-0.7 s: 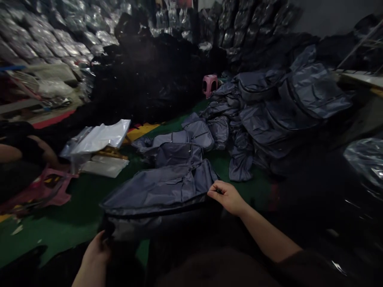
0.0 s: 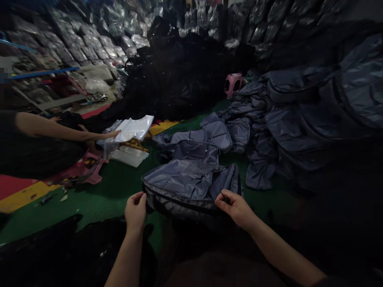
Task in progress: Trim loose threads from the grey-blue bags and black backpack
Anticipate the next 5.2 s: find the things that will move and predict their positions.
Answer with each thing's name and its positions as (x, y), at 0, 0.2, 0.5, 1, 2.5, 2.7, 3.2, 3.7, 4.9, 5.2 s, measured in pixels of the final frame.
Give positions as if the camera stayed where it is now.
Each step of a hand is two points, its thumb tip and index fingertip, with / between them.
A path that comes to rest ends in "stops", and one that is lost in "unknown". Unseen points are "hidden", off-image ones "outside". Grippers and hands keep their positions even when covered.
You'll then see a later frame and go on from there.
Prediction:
grey-blue zippered bag: (190, 190) (189, 190) (189, 189) (188, 195) (184, 194) (186, 194) (189, 195) (187, 194) (193, 193) (194, 194)
small thread snips: (226, 199) (226, 202) (228, 205) (235, 213) (176, 207) (177, 207) (178, 209) (175, 218) (204, 228) (200, 228)
left hand: (147, 194)/(144, 193) (157, 193)/(155, 194) (140, 197)/(139, 201) (140, 196)/(137, 191) (151, 224)/(150, 222) (163, 228)/(160, 223) (161, 224)/(162, 226) (159, 229)/(159, 229) (134, 216)/(134, 218) (143, 231)/(146, 222)
right hand: (215, 201)/(220, 206) (214, 204)/(219, 209) (216, 206)/(220, 211) (224, 215)/(229, 222) (167, 220)/(172, 220) (169, 220)/(173, 220) (169, 220)/(172, 220) (170, 226)/(171, 214) (203, 229)/(201, 227) (198, 232)/(199, 227)

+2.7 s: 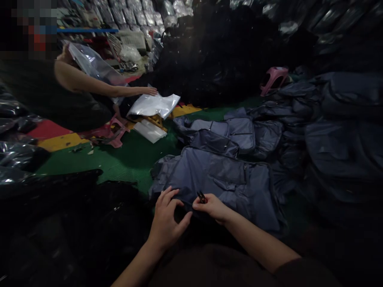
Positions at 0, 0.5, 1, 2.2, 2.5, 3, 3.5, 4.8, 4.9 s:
small thread snips: (202, 198) (203, 199) (199, 208) (226, 227) (221, 226) (204, 217) hidden hidden hidden
left hand: (187, 214)/(185, 208) (184, 209)/(185, 211) (181, 212)/(182, 213) (160, 193)/(159, 194) (167, 209)/(171, 203) (181, 212)/(182, 213) (180, 212)/(181, 214) (227, 160)/(226, 159) (227, 157)/(226, 158)
right hand: (193, 208)/(195, 208) (193, 207)/(195, 209) (194, 215)/(195, 202) (225, 228)/(222, 225) (219, 229)/(220, 224) (201, 225)/(203, 213) (187, 212)/(189, 212) (213, 243)/(213, 239) (219, 248)/(216, 243)

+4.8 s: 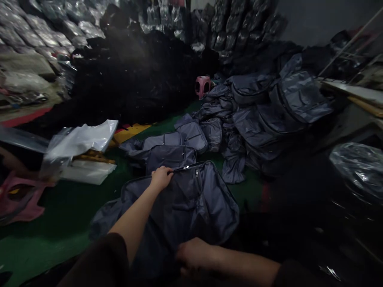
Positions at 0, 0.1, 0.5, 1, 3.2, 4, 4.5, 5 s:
grey-blue zippered bag: (171, 214) (172, 212) (154, 175) (147, 202) (177, 216) (176, 204) (176, 203) (179, 202)
small thread snips: hidden hidden hidden hidden (238, 185) (247, 192) (240, 193) (251, 198)
left hand: (174, 174)/(174, 173) (171, 173)/(172, 172) (134, 198)/(141, 188) (186, 261)/(196, 231) unknown
right hand: (181, 274)/(182, 267) (185, 277)/(183, 272) (239, 194)/(228, 172) (231, 238)/(212, 233) (234, 191)/(227, 182) (238, 192)/(237, 185) (232, 194)/(234, 197) (241, 196)/(242, 201)

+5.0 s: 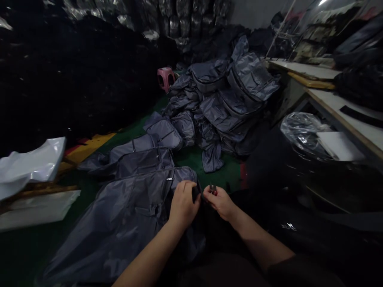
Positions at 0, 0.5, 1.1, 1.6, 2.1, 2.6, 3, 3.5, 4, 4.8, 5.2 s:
grey-blue zippered bag: (132, 225) (136, 219) (136, 218) (136, 218) (135, 219) stops
small thread snips: (213, 191) (211, 184) (198, 186) (197, 187) (200, 183) (214, 181) (203, 184) (209, 183) (202, 185) stops
left hand: (198, 195)/(197, 188) (190, 183)/(192, 183) (189, 184)/(190, 184) (189, 184)/(190, 185) (190, 185)/(189, 188) (193, 188)/(188, 194) (193, 189)/(187, 195) stops
right hand: (203, 192)/(206, 196) (204, 183)/(203, 185) (197, 187)/(197, 187) (197, 188)/(198, 189) (192, 182)/(196, 187) (207, 184)/(210, 188) (196, 186)/(198, 186) (201, 187)/(203, 190) (195, 190)/(196, 191) (196, 191)/(195, 193) (200, 191)/(200, 192)

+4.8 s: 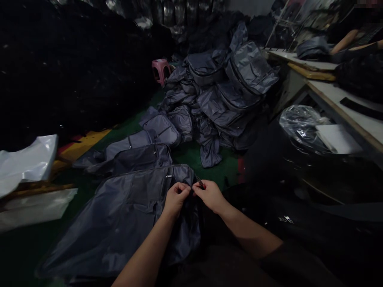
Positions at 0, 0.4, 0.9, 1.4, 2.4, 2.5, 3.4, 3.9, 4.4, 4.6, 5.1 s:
small thread snips: (200, 185) (202, 183) (208, 188) (203, 190) (200, 186) (200, 185) (199, 184) (199, 189) (197, 187) (209, 182) (202, 187)
left hand: (191, 188)/(185, 193) (190, 189)/(185, 194) (191, 188)/(187, 192) (195, 193)/(196, 192) (191, 185)/(183, 191) (190, 186)/(184, 191) (190, 186)/(184, 191) (190, 187)/(184, 193) (189, 187)/(183, 194) stops
right hand: (194, 189)/(193, 190) (198, 188)/(198, 189) (200, 193)/(200, 194) (198, 193)/(197, 193) (199, 187)/(199, 184) (198, 187)/(198, 183) (197, 183)/(196, 182) (197, 192)/(198, 187) (195, 190)/(194, 187) (202, 181)/(201, 180) (194, 188)/(197, 190)

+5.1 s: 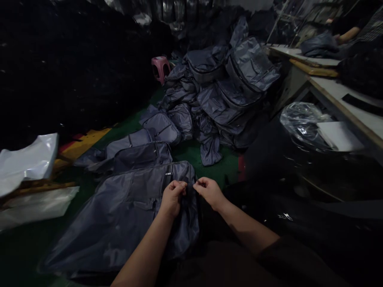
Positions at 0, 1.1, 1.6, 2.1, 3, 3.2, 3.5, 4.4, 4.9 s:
grey-blue zippered bag: (129, 217) (125, 224) (133, 223) (131, 229) (130, 230) (130, 229) (129, 231) (130, 225) (130, 226)
small thread snips: (201, 184) (195, 230) (206, 256) (203, 258) (222, 199) (242, 184) (226, 207) (199, 186) (193, 225)
left hand: (187, 184)/(180, 192) (160, 179)/(158, 185) unknown
right hand: (193, 186)/(196, 187) (194, 231)/(183, 224) (201, 258)/(195, 252) (204, 254)/(194, 253) (209, 209)/(215, 205) (226, 187)/(231, 186) (216, 208)/(213, 191) (194, 188)/(190, 188) (186, 232)/(189, 239)

